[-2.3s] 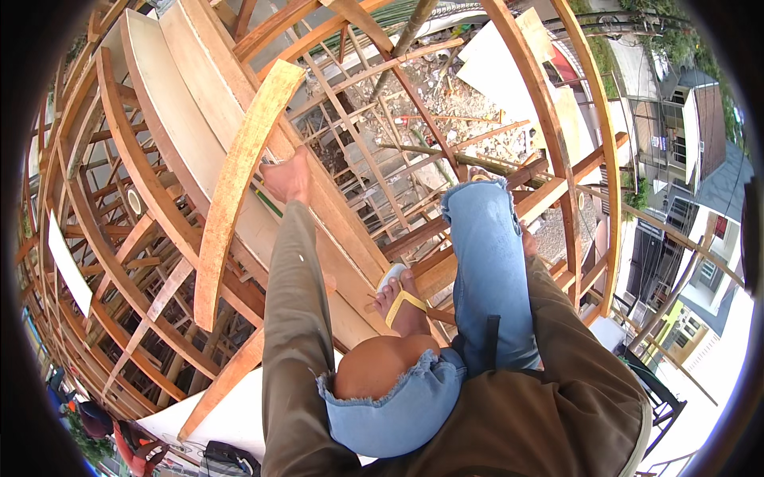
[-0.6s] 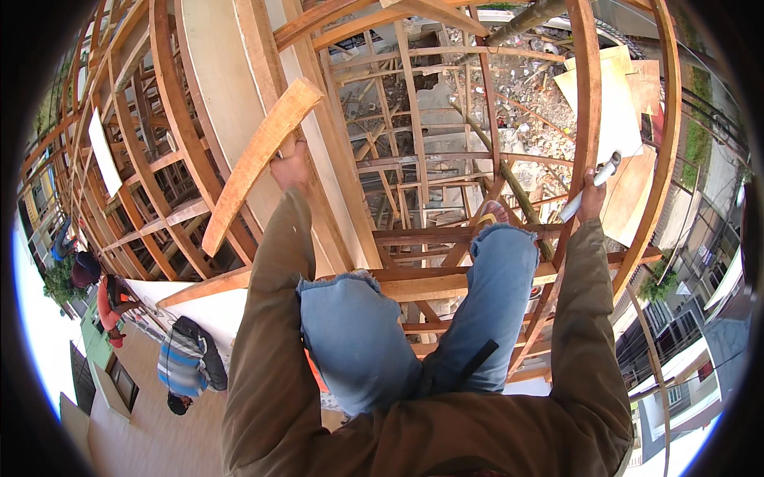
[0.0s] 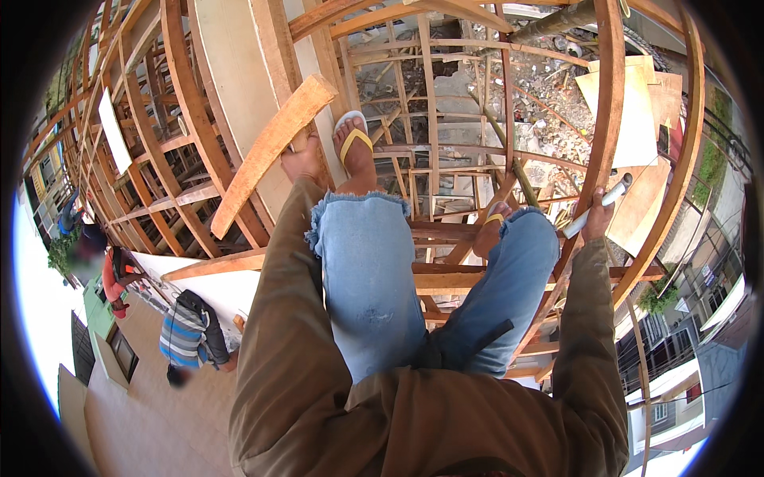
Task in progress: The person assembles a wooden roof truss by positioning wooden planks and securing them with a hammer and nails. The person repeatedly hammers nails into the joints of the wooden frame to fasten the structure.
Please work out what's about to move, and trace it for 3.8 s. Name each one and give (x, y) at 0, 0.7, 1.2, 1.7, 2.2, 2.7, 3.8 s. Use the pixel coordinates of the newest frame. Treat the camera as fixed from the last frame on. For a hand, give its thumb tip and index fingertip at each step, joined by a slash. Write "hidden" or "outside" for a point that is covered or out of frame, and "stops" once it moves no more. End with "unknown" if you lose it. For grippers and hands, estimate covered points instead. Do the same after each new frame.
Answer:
short wooden plank: (265, 149) (265, 149) (265, 149) (265, 149) (253, 144) (306, 17) (482, 100)
white-handled claw hammer: (600, 203) (606, 208) (608, 194) (610, 185) (603, 181) (602, 267) (543, 287)
left hand: (314, 133)/(288, 136) (312, 135)/(293, 135) (320, 124)/(292, 132) (276, 185)/(275, 196) (264, 157)/(235, 147) (319, 37)/outside (482, 120)/(491, 94)
right hand: (598, 188)/(598, 189) (604, 192)/(601, 198) (605, 178)/(601, 187) (605, 171)/(602, 178) (595, 167)/(601, 173) (603, 255)/(603, 254) (542, 278)/(539, 281)

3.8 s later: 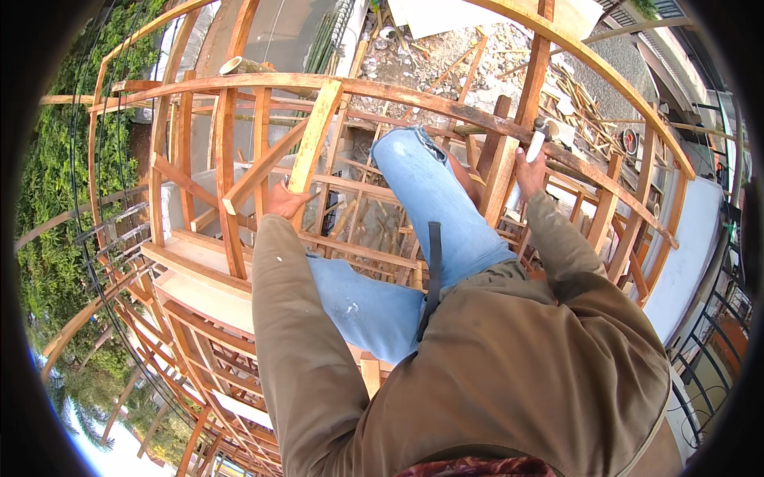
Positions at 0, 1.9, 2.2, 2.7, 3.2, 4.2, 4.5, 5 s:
short wooden plank: (295, 191) (310, 188) (311, 184) (311, 184) (318, 191) stops
white-handled claw hammer: (532, 150) (537, 239) (540, 228) (545, 221) (479, 129) (456, 173) stops
left hand: (308, 194)/(297, 180) (320, 193)/(307, 187) (320, 189)/(307, 181) (320, 188)/(306, 183) (328, 186)/(314, 181) (330, 182)/(317, 175) (333, 188)/(317, 180) (328, 188)/(315, 181)
right hand: (518, 150)/(527, 153) (527, 245)/(535, 242) (531, 237)/(540, 235) (535, 225)/(543, 221) (471, 141)/(478, 150) (449, 191)/(460, 194) stops

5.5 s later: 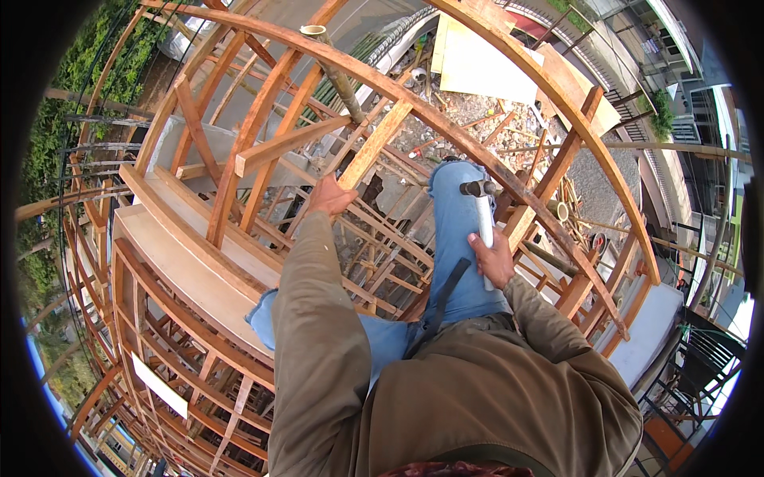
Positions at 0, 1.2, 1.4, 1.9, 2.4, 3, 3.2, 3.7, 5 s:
short wooden plank: (334, 196) (171, 236) (204, 304) (227, 315) (248, 257) stops
white-handled claw hammer: (486, 223) (485, 222) (486, 223) (486, 221) (404, 234) (427, 220) (438, 208) (508, 195) (477, 79)
bunch of metal nails: hidden hidden hidden hidden (312, 270) (364, 239) (396, 226) (400, 74) (393, 83)
single metal nail: hidden hidden hidden hidden hidden (424, 233) (439, 217) (441, 67) (428, 81)
left hand: (354, 193)/(338, 181) (187, 224)/(174, 229) (216, 304)/(203, 310) (228, 322)/(223, 333) (304, 263)/(308, 256) (378, 236)/(382, 234) (410, 222)/(410, 223) (412, 76)/(409, 78) (403, 86)/(400, 93)
right hand: (471, 236)/(475, 242) (471, 233)/(475, 241) (471, 234)/(475, 242) (470, 234)/(473, 240) (393, 268)/(398, 247) (419, 248)/(421, 238) (428, 235)/(431, 226) (497, 212)/(497, 211) (480, 87)/(478, 77)

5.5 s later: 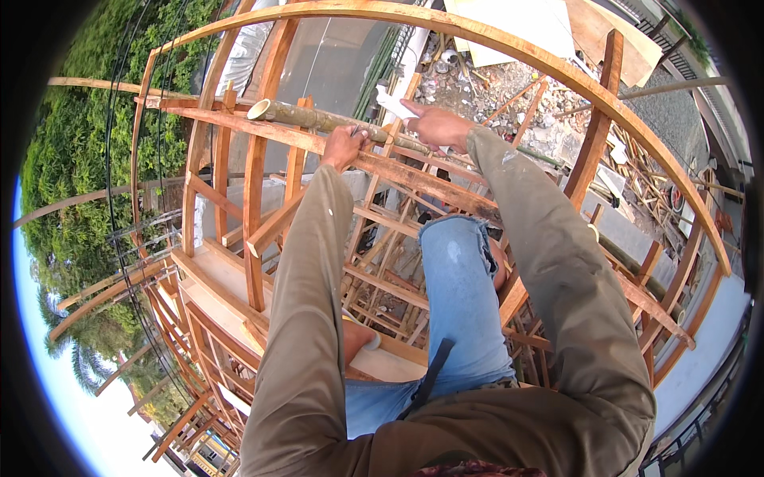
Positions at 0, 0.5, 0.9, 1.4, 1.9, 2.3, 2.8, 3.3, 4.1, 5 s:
white-handled claw hammer: (403, 112) (413, 104) (423, 103) (418, 96) (418, 88) (428, 76) (456, 29) (410, 107) (461, 11) (424, 99)
left hand: (365, 131)/(365, 139) (365, 132)/(364, 139) (316, 132)/(314, 151) (318, 133)/(324, 143) (318, 133)/(328, 146) (321, 134)/(326, 146) (319, 134)/(328, 143) stops
right hand: (410, 113)/(410, 91) (414, 112)/(414, 92) (425, 115)/(426, 91) (422, 102)/(424, 84) (420, 119)/(418, 98) (435, 78)/(446, 56) (429, 43)/(437, 24) (428, 103)/(428, 83) (438, 31)/(459, 14) (434, 119)/(435, 101)

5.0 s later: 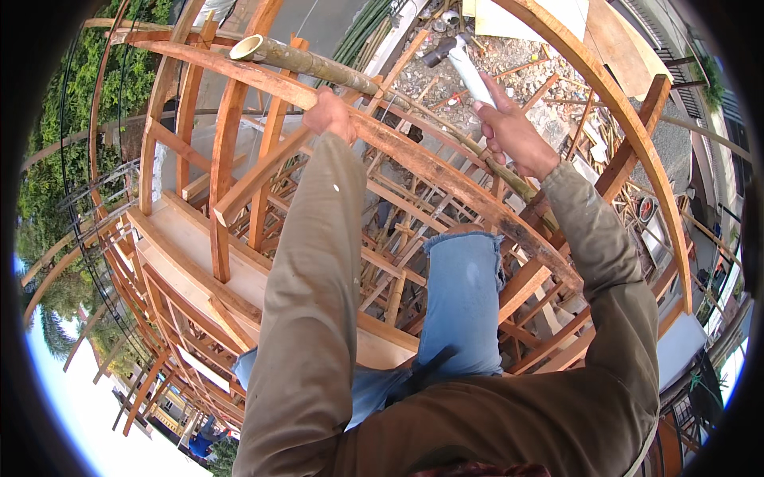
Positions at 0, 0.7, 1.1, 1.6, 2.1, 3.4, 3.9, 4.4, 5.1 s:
white-handled claw hammer: (474, 82) (476, 64) (467, 53) (568, 25) (477, 57) (545, 23) (456, 96) (476, 79) (466, 92)
right hand: (483, 112)/(482, 86) (483, 104)/(478, 78) (499, 57)/(496, 63) outside/(534, 7) (496, 53)/(493, 68) (532, 15)/(524, 25) (478, 102)/(480, 113) (479, 119)/(479, 126) (478, 116)/(480, 126)

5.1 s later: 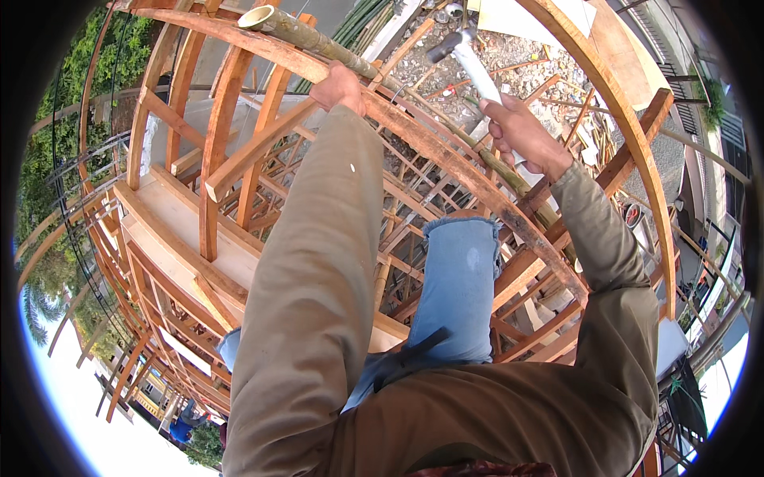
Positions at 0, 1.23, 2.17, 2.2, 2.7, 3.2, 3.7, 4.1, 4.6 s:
white-handled claw hammer: (481, 81) (485, 131) (498, 50) (507, 44) (463, 34) (457, 115) (503, 153) (506, 145) (513, 135)
left hand: (334, 65)/(338, 76) (344, 59)/(351, 71) (339, 67)/(342, 80) (338, 67)/(342, 80) (333, 66)/(340, 78) (330, 64)/(335, 79) (338, 64)/(341, 77) (329, 77)/(335, 97) (394, 286)/(404, 275)
right hand: (491, 106)/(490, 116) (487, 164)/(495, 154) (493, 87)/(497, 107) (501, 81)/(498, 102) (468, 47)/(468, 77) (469, 123)/(474, 146) (480, 183)/(492, 180) (486, 168)/(500, 170) (493, 153)/(511, 153)

